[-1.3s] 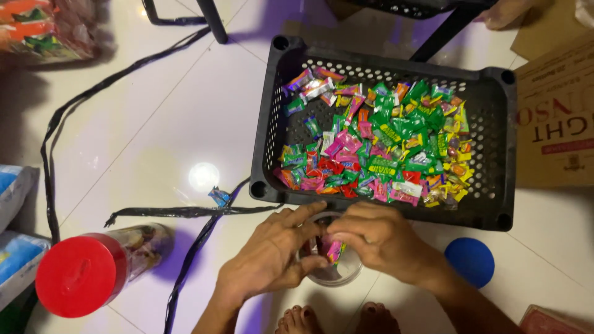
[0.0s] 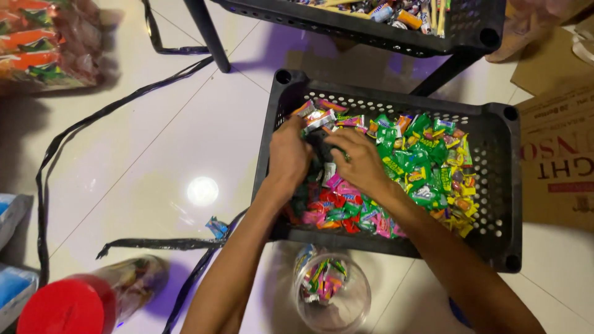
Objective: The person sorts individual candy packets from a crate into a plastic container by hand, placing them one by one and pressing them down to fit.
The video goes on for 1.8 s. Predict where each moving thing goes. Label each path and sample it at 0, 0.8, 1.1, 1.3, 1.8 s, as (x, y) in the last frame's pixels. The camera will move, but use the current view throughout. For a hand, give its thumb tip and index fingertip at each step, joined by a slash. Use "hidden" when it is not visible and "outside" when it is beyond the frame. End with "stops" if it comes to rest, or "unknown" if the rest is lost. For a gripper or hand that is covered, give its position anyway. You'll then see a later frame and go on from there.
pink candy packet: (303, 110) (321, 122) (325, 130) (328, 136) (333, 141)
pink and silver candy packet: (321, 122) (339, 122) (337, 131) (339, 136) (345, 147)
left hand: (300, 140)/(302, 125) (320, 118)/(324, 116) (324, 124)/(327, 121) (325, 126)/(329, 131) (336, 145)/(336, 135)
right hand: (334, 151)/(329, 138) (340, 132)/(343, 119) (340, 138)/(342, 126) (340, 143)/(343, 126) (349, 139)/(347, 135)

